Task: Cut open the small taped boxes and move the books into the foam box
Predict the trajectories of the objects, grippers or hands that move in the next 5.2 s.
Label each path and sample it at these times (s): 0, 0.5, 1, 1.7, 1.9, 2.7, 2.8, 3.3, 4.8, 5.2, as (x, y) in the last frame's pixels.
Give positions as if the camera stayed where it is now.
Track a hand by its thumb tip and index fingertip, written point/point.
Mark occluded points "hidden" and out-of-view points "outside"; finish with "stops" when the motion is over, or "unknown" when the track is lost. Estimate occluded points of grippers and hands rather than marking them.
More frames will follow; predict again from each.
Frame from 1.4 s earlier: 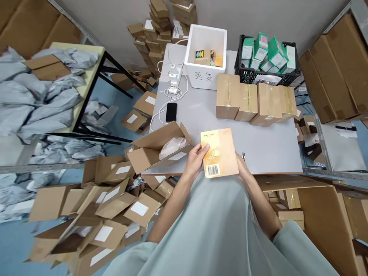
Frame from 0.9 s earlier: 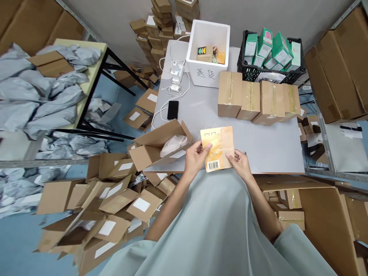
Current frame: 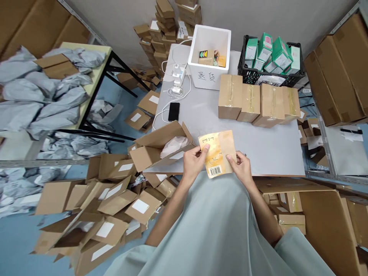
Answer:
yellow book with green title panel: (218, 153) (218, 143) (224, 149) (227, 141) (227, 142) (219, 143) (223, 144) (222, 152) (224, 150) (220, 150)
left hand: (210, 145)/(208, 155) (218, 148)/(216, 150) (214, 153)/(213, 154) (223, 160)/(226, 159) (223, 159)/(222, 152) (216, 156)/(218, 155) (219, 160)/(222, 158) (210, 152)/(209, 150) (208, 151)/(208, 149) (207, 148)/(206, 148)
right hand: (227, 155)/(228, 156) (217, 164)/(217, 152) (235, 155)/(234, 151) (222, 154)/(223, 151) (230, 150)/(229, 150) (221, 158)/(223, 147) (218, 159)/(219, 150) (233, 153)/(227, 150) (236, 148)/(229, 156) (235, 148)/(226, 158)

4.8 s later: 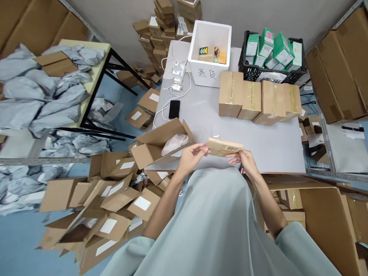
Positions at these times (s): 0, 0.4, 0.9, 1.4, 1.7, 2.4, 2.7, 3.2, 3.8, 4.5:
yellow book with green title panel: (225, 147) (221, 148) (220, 147) (226, 143) (220, 142) (214, 93) (215, 46) stops
open cardboard box with white wrapping: (164, 144) (164, 144) (164, 144) (164, 144) (164, 144) (164, 144) (164, 144) (164, 144) (166, 144) (39, 198)
left hand: (209, 147)/(208, 146) (208, 145)/(207, 145) (212, 151)/(209, 144) (232, 159)/(229, 143) (220, 149)/(219, 137) (197, 90)/(198, 78) (179, 69)/(178, 57) (157, 152)/(157, 150) (133, 164)/(152, 159) unknown
right hand: (237, 145)/(229, 153) (236, 145)/(226, 156) (230, 151)/(228, 144) unknown

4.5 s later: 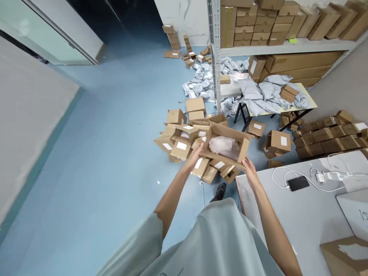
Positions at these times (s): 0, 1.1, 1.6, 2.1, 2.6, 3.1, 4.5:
right hand: (243, 160)/(242, 156) (269, 223)/(261, 215) outside outside outside outside outside

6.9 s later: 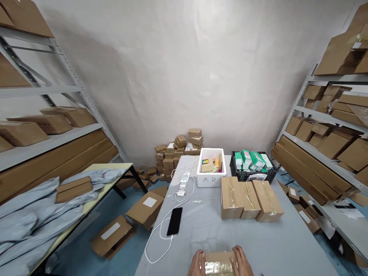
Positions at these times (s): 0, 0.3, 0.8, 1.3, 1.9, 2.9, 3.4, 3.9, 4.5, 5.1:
small taped cardboard box with white label: (219, 264) (220, 270) (220, 270) (220, 271) (223, 274) (227, 275) (226, 272) (225, 266) outside (236, 273)
right hand: (232, 257)/(229, 251) (233, 258)/(231, 250) (233, 257)/(231, 249) (234, 258)/(232, 249) (239, 259)/(236, 252) (241, 256)/(245, 243) outside/(250, 264) unknown

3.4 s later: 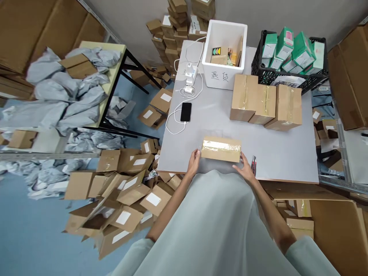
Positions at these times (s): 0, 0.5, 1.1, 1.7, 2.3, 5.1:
small taped cardboard box with white label: (221, 150) (220, 147) (227, 153) stops

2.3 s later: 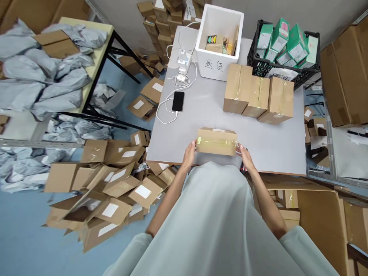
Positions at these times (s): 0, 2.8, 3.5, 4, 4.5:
small taped cardboard box with white label: (216, 142) (218, 145) (216, 142) (215, 142) (224, 139)
left hand: (193, 141)/(199, 139) (201, 143)/(200, 141) (196, 143)/(197, 142) (199, 139)/(197, 137) (202, 136)/(202, 135)
right hand: (241, 145)/(235, 142) (238, 144)/(232, 147) (233, 150)/(231, 148) (232, 141)/(233, 150) unknown

